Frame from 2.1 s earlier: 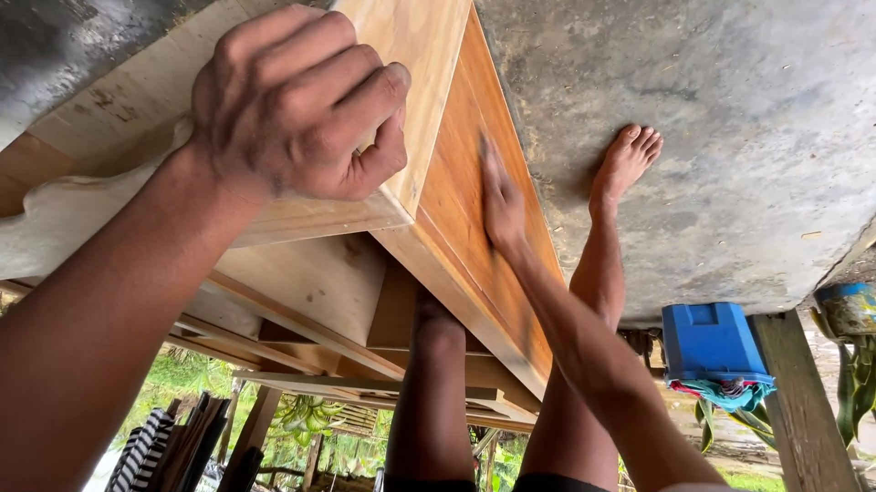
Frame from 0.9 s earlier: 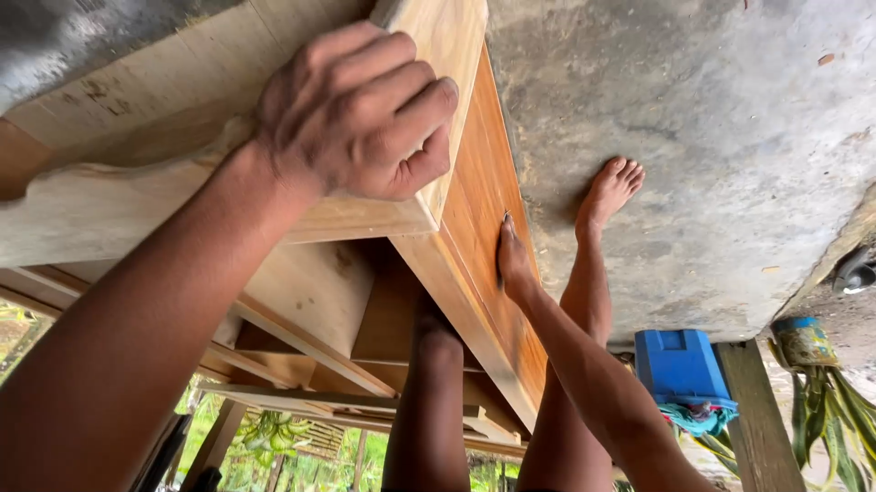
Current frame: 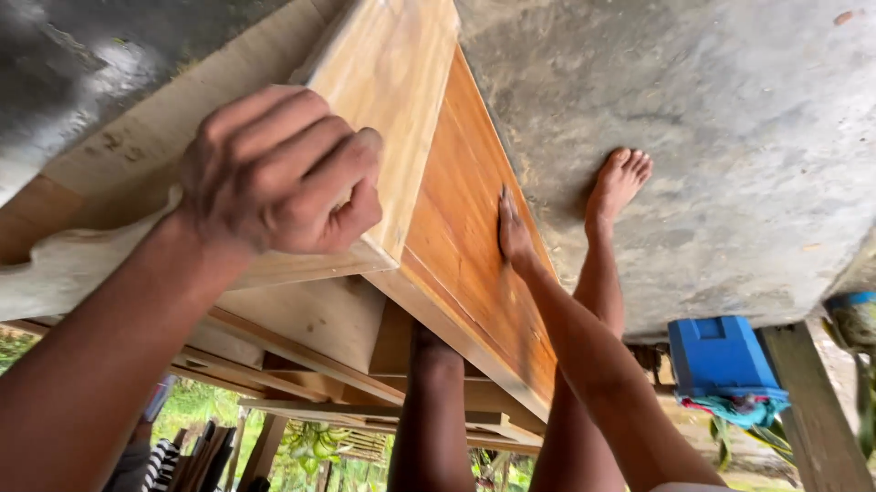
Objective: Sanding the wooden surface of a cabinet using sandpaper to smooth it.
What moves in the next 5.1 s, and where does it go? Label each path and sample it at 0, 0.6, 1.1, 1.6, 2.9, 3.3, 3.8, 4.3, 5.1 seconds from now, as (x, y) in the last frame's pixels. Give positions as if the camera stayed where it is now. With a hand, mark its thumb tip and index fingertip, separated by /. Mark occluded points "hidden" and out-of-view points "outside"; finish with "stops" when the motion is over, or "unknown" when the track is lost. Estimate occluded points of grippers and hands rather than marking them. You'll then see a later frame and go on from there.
gray sandpaper piece: (504, 197) hidden hidden hidden (458, 56) (457, 55) (456, 53) (468, 84) (461, 68)
left hand: (350, 143)/(357, 147) (371, 145)/(378, 137) (364, 138)/(369, 137) (360, 133)/(368, 132) (356, 139)/(371, 137) (365, 137)/(375, 136) (361, 134)/(373, 133) stops
right hand: (501, 186)/(501, 172) (540, 158)/(536, 153) (476, 117)/(481, 103) (476, 97)/(478, 89) (460, 73)/(460, 41) (464, 65)/(462, 36) (462, 68)/(461, 42) (472, 96)/(469, 66) (469, 80)/(465, 48)

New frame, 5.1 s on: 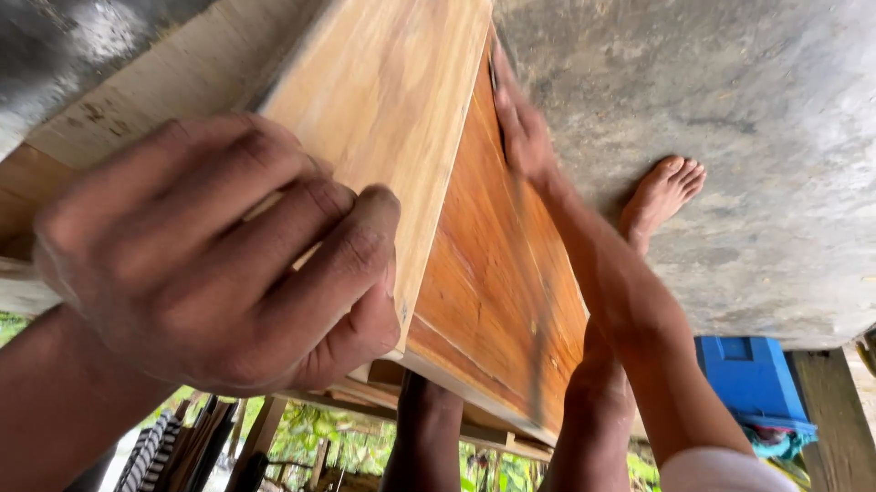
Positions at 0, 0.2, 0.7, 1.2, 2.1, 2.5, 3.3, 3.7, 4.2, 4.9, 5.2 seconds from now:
gray sandpaper piece: (493, 72) (487, 68) (488, 72) (503, 106) (486, 76) (496, 68) (520, 118) (556, 112) (510, 78) (494, 32) (548, 184)
left hand: (335, 230)/(358, 218) (341, 234)/(361, 215) (337, 237)/(366, 212) (340, 234)/(371, 213) (369, 255)/(374, 196) (380, 265)/(393, 190) (354, 261)/(372, 198) (360, 253)/(371, 200) (369, 251)/(381, 187) (362, 253)/(367, 197) (270, 243)/(283, 187)
right hand: (502, 89)/(499, 47) (500, 87)/(491, 48) (497, 97)/(493, 55) (506, 122)/(500, 81) (491, 99)/(485, 57) (502, 95)/(504, 56) (519, 129)/(520, 105) (591, 111)/(557, 128) (511, 100)/(507, 73) (500, 46)/(487, 53) (671, 169)/(680, 170)

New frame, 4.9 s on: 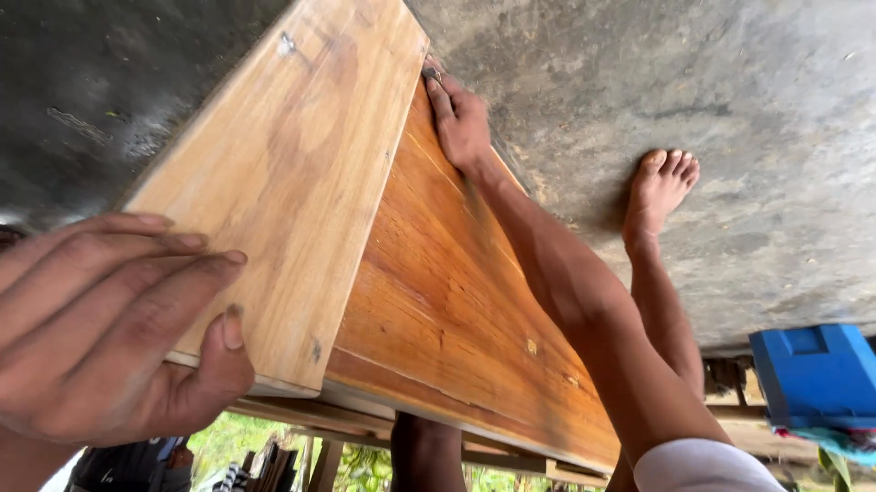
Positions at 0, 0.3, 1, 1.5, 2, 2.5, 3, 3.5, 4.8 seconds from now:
gray sandpaper piece: (431, 72) (528, 200) (474, 135) (501, 184) (512, 217) (503, 217) (518, 228) (526, 223) (422, 101)
left hand: (220, 309)/(233, 257) (187, 305)/(196, 254) (186, 297)/(192, 239) (222, 289)/(228, 243) (231, 289)/(242, 243) (225, 283)/(237, 244) (219, 290)/(234, 248) (212, 293)/(223, 247) (191, 289)/(205, 237)
right hand: (438, 84)/(431, 92) (651, 166)/(658, 165) (644, 171)/(647, 165) (655, 168)/(658, 177) (513, 219)/(508, 196) (598, 173)/(590, 168) (601, 178)/(597, 178) (652, 159)/(647, 158) (657, 162)/(659, 176)

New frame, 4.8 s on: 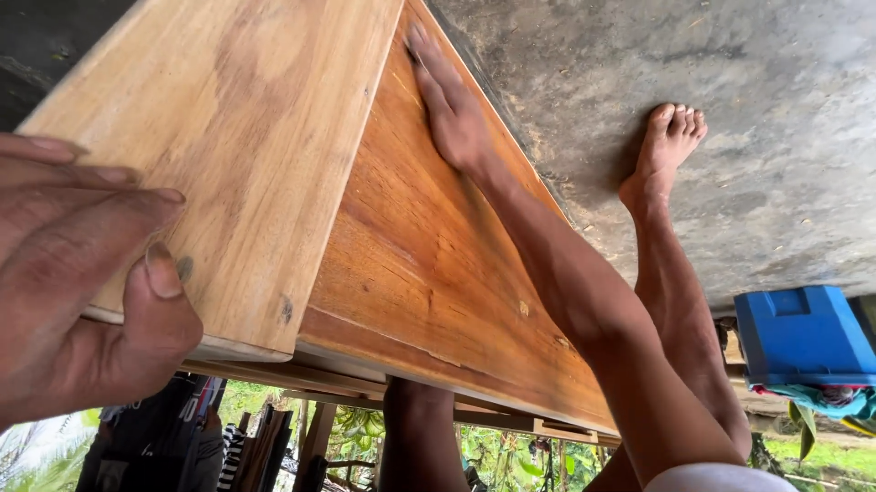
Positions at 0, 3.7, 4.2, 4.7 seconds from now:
gray sandpaper piece: (413, 48) (438, 63) (439, 77) (428, 79)
left hand: (154, 260)/(165, 198) (108, 270)/(108, 221) (151, 283)/(157, 214) (180, 273)/(182, 208)
right hand: (668, 114)/(670, 130) (426, 93)/(428, 45) (436, 100)/(432, 55) (438, 121)/(434, 76)

